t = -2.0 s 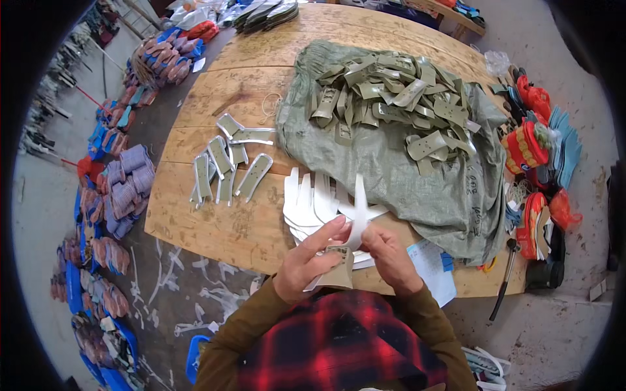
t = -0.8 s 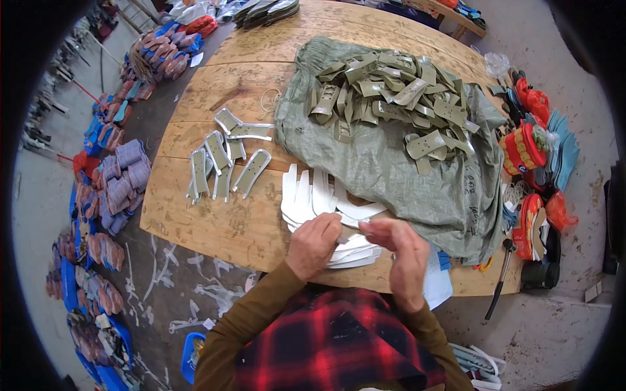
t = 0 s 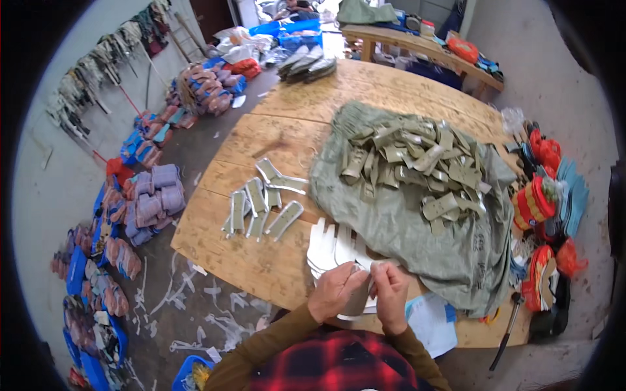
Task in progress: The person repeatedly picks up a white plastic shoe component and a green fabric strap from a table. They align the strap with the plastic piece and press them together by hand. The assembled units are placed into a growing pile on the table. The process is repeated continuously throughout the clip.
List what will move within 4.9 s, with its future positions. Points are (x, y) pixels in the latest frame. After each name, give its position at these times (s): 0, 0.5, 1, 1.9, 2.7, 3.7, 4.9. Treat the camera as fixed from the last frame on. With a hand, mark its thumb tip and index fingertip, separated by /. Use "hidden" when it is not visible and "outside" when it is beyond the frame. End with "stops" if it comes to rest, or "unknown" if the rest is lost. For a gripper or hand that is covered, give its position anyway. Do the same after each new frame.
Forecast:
olive green shoe shank piece: (357, 293) (378, 280) (372, 281) (371, 297) (361, 287) (284, 196) (289, 195)
white U-shaped strip: (352, 316) (390, 309) (393, 305) (394, 295) (377, 263) (299, 184) (303, 186)
left hand: (361, 275)/(355, 278) (363, 261)/(366, 267) (362, 265)/(366, 273) (368, 292)/(370, 304) (352, 272)/(374, 303) (281, 214)/(269, 195) (366, 276)/(360, 274)
right hand: (375, 266)/(373, 282) (378, 280)/(384, 289) (380, 281)/(385, 272) (386, 271)/(384, 275) (381, 270)/(374, 262) (377, 263)/(377, 249) (373, 275)/(380, 269)

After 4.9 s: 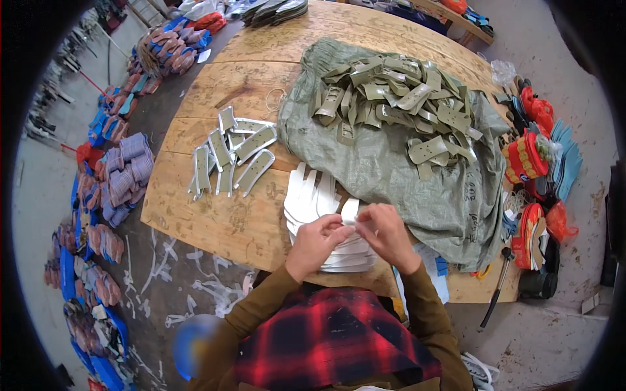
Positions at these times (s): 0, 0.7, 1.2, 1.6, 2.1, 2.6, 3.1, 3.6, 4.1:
olive green shoe shank piece: (427, 150) (431, 150) (434, 178) (376, 235) (373, 237) (374, 245) (381, 253) (370, 260) (368, 253)
white U-shaped strip: (349, 217) (346, 216) (332, 229) (342, 241) (341, 244) (344, 237) (355, 240) (373, 246) (373, 244)
left hand: (349, 230)/(343, 227) (342, 211)/(350, 209) (315, 216)/(336, 207) (335, 226)/(359, 224) (337, 228)/(361, 224) (340, 219)/(359, 222) (302, 214)/(321, 222) (345, 238)/(343, 234) (343, 248)/(353, 243)
right hand: (358, 227)/(364, 220) (424, 159)/(433, 162) (430, 183)/(434, 176) (369, 247)/(377, 222) (367, 247)/(375, 226) (366, 254)/(373, 236) (373, 257)/(379, 246) (369, 274)/(372, 264) (365, 268)/(367, 259)

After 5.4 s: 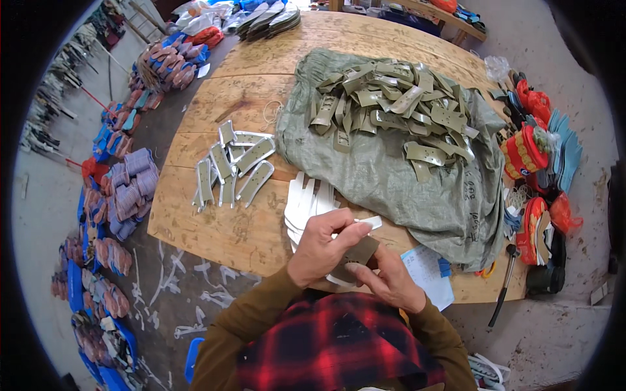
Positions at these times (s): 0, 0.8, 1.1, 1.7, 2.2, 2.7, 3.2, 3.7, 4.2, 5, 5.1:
olive green shoe shank piece: (356, 257) (361, 237) (342, 249) (349, 245) (347, 240) (350, 224) (348, 251) (339, 230) (361, 270) (357, 245) (357, 250)
white U-shaped strip: (339, 281) (366, 223) (357, 225) (358, 225) (358, 231) (362, 220) (344, 284) (338, 267) (382, 291) (388, 249) (385, 250)
left hand: (364, 230)/(358, 240) (355, 249)/(358, 227) (342, 252)/(341, 238) (342, 246)/(337, 239) (337, 246)/(336, 234) (338, 234)/(337, 227) (353, 256)/(353, 248) (326, 197)/(333, 212) (348, 260)/(347, 250) (346, 240)/(339, 234) (352, 254)/(345, 252)
right hand: (354, 269)/(355, 252) (356, 252)/(364, 231) (369, 235)/(353, 235) (357, 239)/(350, 231) (368, 232)/(355, 230) (413, 215)/(391, 208) (368, 223)/(361, 229) (341, 237)/(347, 240) (360, 265)/(360, 259) (375, 223)/(378, 224) (369, 229)/(377, 231)

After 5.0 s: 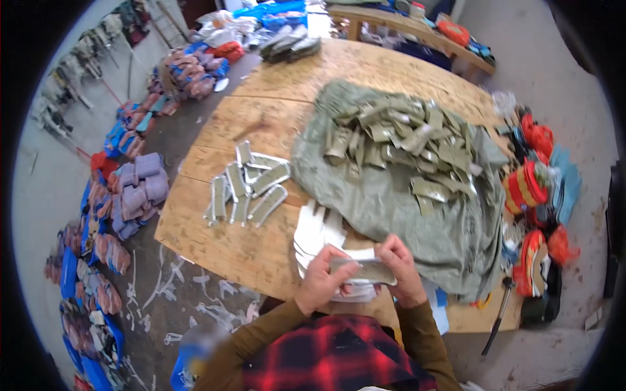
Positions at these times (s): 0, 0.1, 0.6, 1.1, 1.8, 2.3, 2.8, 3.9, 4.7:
olive green shoe shank piece: (364, 272) (364, 276) (366, 273) (361, 261) (349, 274) (260, 172) (269, 158) stops
white U-shaped strip: (391, 278) (389, 278) (381, 256) (377, 241) (357, 249) (268, 159) (285, 148) stops
olive green shoe shank piece: (430, 191) (430, 191) (430, 191) (430, 191) (430, 191) (430, 191) (430, 191) (443, 192) (389, 253)
white U-shaped strip: hidden hidden hidden hidden hidden (331, 246) (327, 256) (329, 262) (347, 265)
left hand: (353, 267)/(348, 261) (357, 281)/(351, 278) (362, 270)/(370, 280) (352, 257)/(368, 265) (352, 281)/(364, 288) (263, 191)/(246, 176) (318, 268)/(311, 251) (311, 241)/(335, 245) (340, 254)/(361, 253)
right hand: (381, 253)/(384, 255) (376, 258)/(383, 261) (382, 243)/(376, 253) (367, 261)/(357, 238) (362, 253)/(357, 243) (338, 259)/(343, 248) (338, 262)/(340, 256) (440, 203)/(440, 192) (385, 265)/(387, 250)

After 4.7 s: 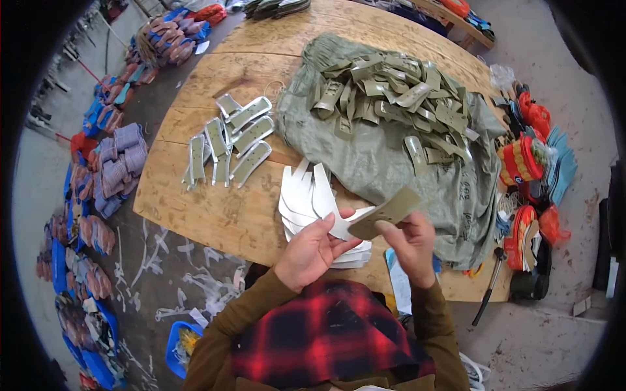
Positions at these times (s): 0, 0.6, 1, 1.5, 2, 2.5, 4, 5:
olive green shoe shank piece: (384, 214) (367, 222) (375, 232) (380, 241) (377, 233) (372, 236) (343, 240) (352, 217)
white U-shaped strip: (337, 227) (336, 230) (345, 224) (367, 232) (371, 231) (337, 272) (354, 219) (360, 213)
left hand: (330, 214)/(353, 213) (333, 218)/(355, 216) (341, 213)/(354, 211) (343, 242)/(349, 232) (340, 242)/(349, 229) (342, 232)/(345, 226) (332, 242)/(330, 234) (342, 220)/(339, 213)
right hand: (380, 227)/(383, 211) (364, 233)/(360, 214) (363, 242)/(371, 226) (361, 260)/(369, 241) (359, 253)/(363, 237) (349, 255)/(346, 229) (353, 219)/(345, 215) (401, 215)/(380, 209)

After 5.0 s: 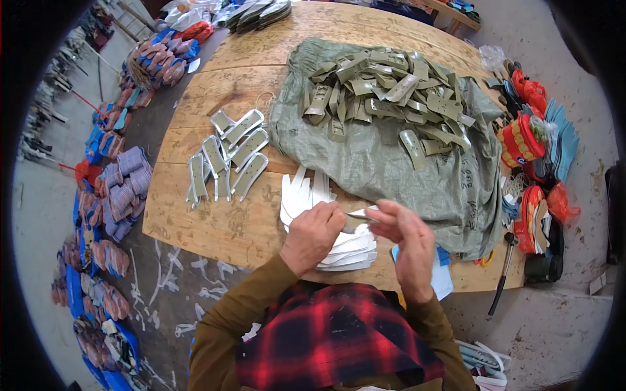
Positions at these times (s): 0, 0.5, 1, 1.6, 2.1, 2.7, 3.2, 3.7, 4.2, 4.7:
olive green shoe shank piece: (344, 221) (346, 248) (344, 252) (369, 255) (359, 246) (362, 253) (357, 228) (352, 246) (346, 255) (272, 154)
white U-shaped strip: (358, 214) (339, 281) (336, 284) (392, 278) (391, 262) (388, 246) (372, 206) (363, 223) (356, 225) (285, 169)
left hand: (342, 223)/(338, 216) (354, 250)/(358, 241) (344, 211)/(345, 230) (358, 241)/(359, 227) (344, 229)/(341, 226) (359, 252)/(359, 259) (343, 226)/(355, 236) (352, 254)/(363, 260) (343, 247)/(352, 264) (272, 177)/(261, 154)
right hand: (399, 212)/(377, 209) (362, 219)/(362, 231) (359, 219)/(360, 236) (366, 248)/(369, 247) (371, 234)/(374, 229) (371, 221)/(374, 229) (353, 238)/(364, 196) (356, 234)/(352, 231) (361, 241)/(357, 221) (438, 268)/(451, 268)

